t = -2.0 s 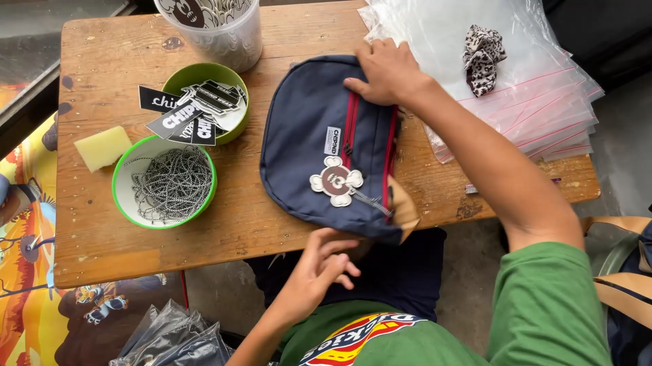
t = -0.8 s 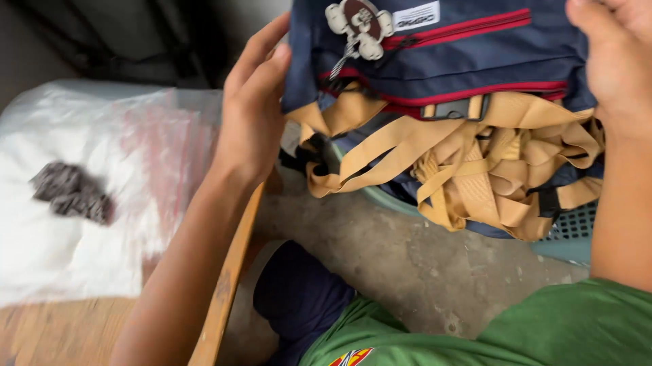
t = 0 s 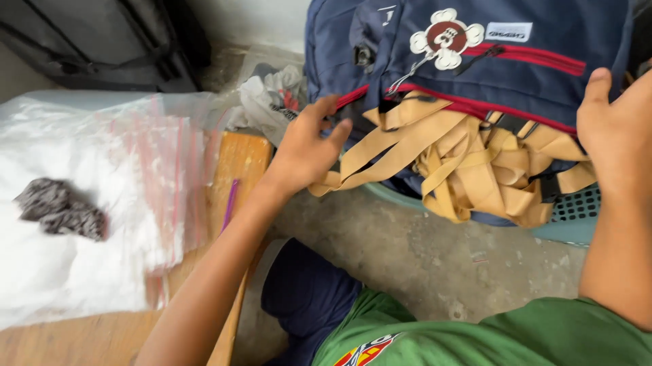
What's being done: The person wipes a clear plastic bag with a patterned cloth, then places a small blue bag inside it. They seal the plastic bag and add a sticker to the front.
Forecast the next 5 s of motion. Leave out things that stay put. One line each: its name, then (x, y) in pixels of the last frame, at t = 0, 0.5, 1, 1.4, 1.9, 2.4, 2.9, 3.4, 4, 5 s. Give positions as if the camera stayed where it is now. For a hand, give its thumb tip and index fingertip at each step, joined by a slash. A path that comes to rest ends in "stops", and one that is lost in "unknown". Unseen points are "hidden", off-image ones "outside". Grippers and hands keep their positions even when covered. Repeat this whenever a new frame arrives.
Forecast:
small navy bag with red zippers: (456, 91) (273, 94) (273, 94) hidden hidden hidden hidden hidden hidden hidden
leopard-patterned cloth: (61, 208) (61, 208) (41, 212) (26, 210) outside outside outside outside outside (16, 353)
clear plastic zip bag: (76, 213) (76, 213) (76, 213) (12, 256) outside outside outside outside outside outside
left hand: (346, 123)/(340, 102) (123, 273)/(125, 260) (90, 261)/(76, 255) (79, 290)/(72, 289) outside outside outside outside outside outside

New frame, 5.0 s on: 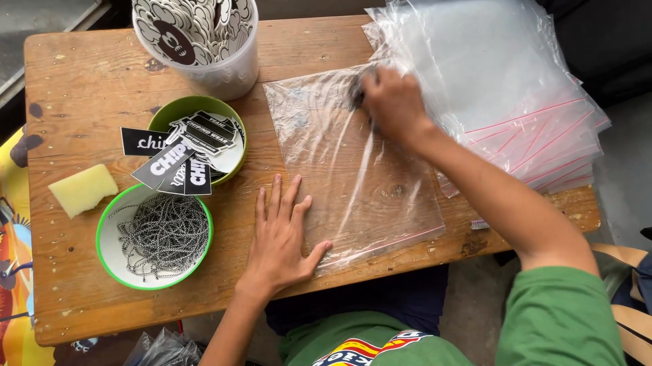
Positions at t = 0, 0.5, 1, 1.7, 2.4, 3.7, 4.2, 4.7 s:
leopard-patterned cloth: (362, 91) (333, 178) (346, 185) (392, 204) (407, 213) (291, 200) (278, 84) (362, 82)
clear plastic zip bag: (354, 168) (348, 163) (349, 163) (342, 165) (344, 166) (349, 174) (352, 179) (358, 182)
left hand: (332, 244)/(310, 201) (331, 246)/(309, 202) (332, 247)/(309, 204) (332, 249)/(309, 206) (332, 248)/(311, 205) (318, 263)/(289, 192) (317, 262)/(305, 203) (319, 262)/(308, 207)
right hand: (375, 98)/(370, 88) (342, 187)/(330, 163) (353, 188)/(345, 166) (394, 217)/(390, 194) (405, 225)/(404, 205) (302, 210)/(295, 201) (286, 82)/(287, 82) (368, 82)/(372, 82)

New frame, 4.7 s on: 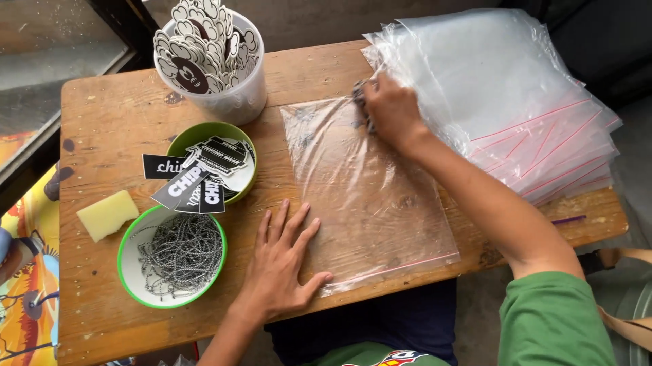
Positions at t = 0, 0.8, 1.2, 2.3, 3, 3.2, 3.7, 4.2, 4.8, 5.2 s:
leopard-patterned cloth: (364, 100) (369, 156) (384, 96) (444, 154) (482, 135) (477, 138) (442, 150) (313, 225) (317, 207) (276, 119)
clear plastic zip bag: (367, 193) (363, 189) (363, 185) (374, 190) (364, 178) (360, 183) (360, 188) (354, 182) (355, 178) (360, 184)
left hand: (333, 276)/(319, 221) (323, 217)/(322, 199) (325, 217)/(321, 199) (325, 206)/(329, 203) (301, 151)/(309, 157) (298, 152)/(307, 160) (332, 216)/(322, 176) (302, 198)/(296, 167) (332, 244)/(295, 170) (330, 245)/(309, 183)
right hand: (370, 99)/(374, 99) (382, 161)/(372, 148) (391, 97)/(390, 88) (457, 144)/(445, 133) (496, 122)/(491, 133) (490, 124)/(488, 131) (452, 143)/(446, 128) (323, 233)/(303, 224) (322, 203)/(310, 194) (275, 105)/(273, 101)

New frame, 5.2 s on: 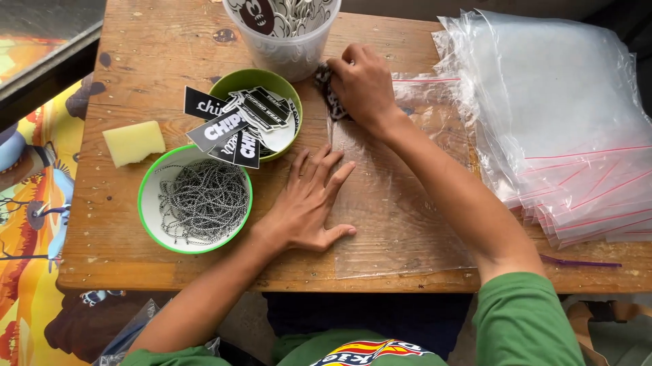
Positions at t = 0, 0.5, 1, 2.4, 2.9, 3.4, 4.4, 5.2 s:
leopard-patterned cloth: (329, 86) (352, 190) (390, 98) (381, 211) (394, 232) (444, 246) (364, 220) (344, 212)
left hand: (357, 233)/(352, 163) (358, 235)/(348, 166) (357, 237)/(350, 168) (357, 240)/(350, 173) (359, 238)/(353, 172) (360, 237)/(354, 172) (347, 197)/(351, 177) (337, 240)/(346, 152)
right hand: (332, 72)/(332, 67) (356, 184)/(351, 173) (398, 93)/(401, 86) (387, 208)/(382, 193) (407, 228)/(400, 215) (448, 250)/(450, 231) (374, 228)/(359, 215) (346, 215)/(334, 206)

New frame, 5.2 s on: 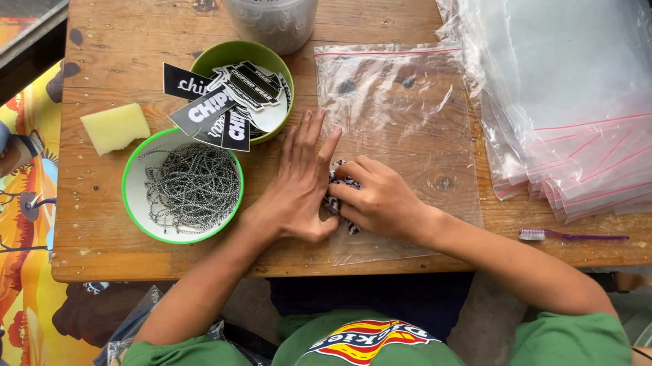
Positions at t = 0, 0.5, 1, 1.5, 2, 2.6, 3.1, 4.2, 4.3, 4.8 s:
leopard-patterned cloth: (341, 193) (330, 66) (591, 71) (583, 82) stops
clear plastic zip bag: (399, 150) (406, 163) (421, 155) (479, 136) (431, 109) (413, 106) (418, 104) (586, 221) stops
left hand: (334, 223)/(340, 129) (337, 224)/(358, 149) (357, 203)/(365, 187) (354, 97)/(358, 107) (392, 125)/(378, 88) (390, 213)/(386, 205) (393, 197)/(386, 174) (612, 302)/(604, 267) outside outside
right hand: (342, 197)/(329, 188) (345, 50)/(341, 50) (635, 60)/outside (599, 131)/(498, 118) (471, 141)/(467, 137) (455, 124)/(468, 112) (428, 166)/(433, 162) outside outside outside

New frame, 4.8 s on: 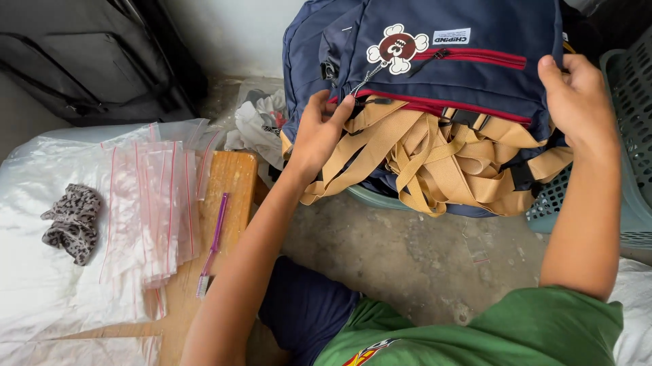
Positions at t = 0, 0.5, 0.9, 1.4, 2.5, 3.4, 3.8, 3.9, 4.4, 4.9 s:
small navy bag with red zippers: (448, 61) (363, 110) (87, 365) outside outside outside outside outside outside outside
clear plastic zip bag: (87, 353) (87, 353) (87, 353) (87, 353) (87, 353) (87, 353) (87, 353) (87, 353) outside outside
left hand: (349, 98)/(329, 93) (192, 136)/(220, 134) outside outside outside outside outside outside outside outside
right hand: (549, 58)/(545, 72) (447, 85)/(447, 84) (190, 287)/(171, 258) outside outside outside outside outside outside outside

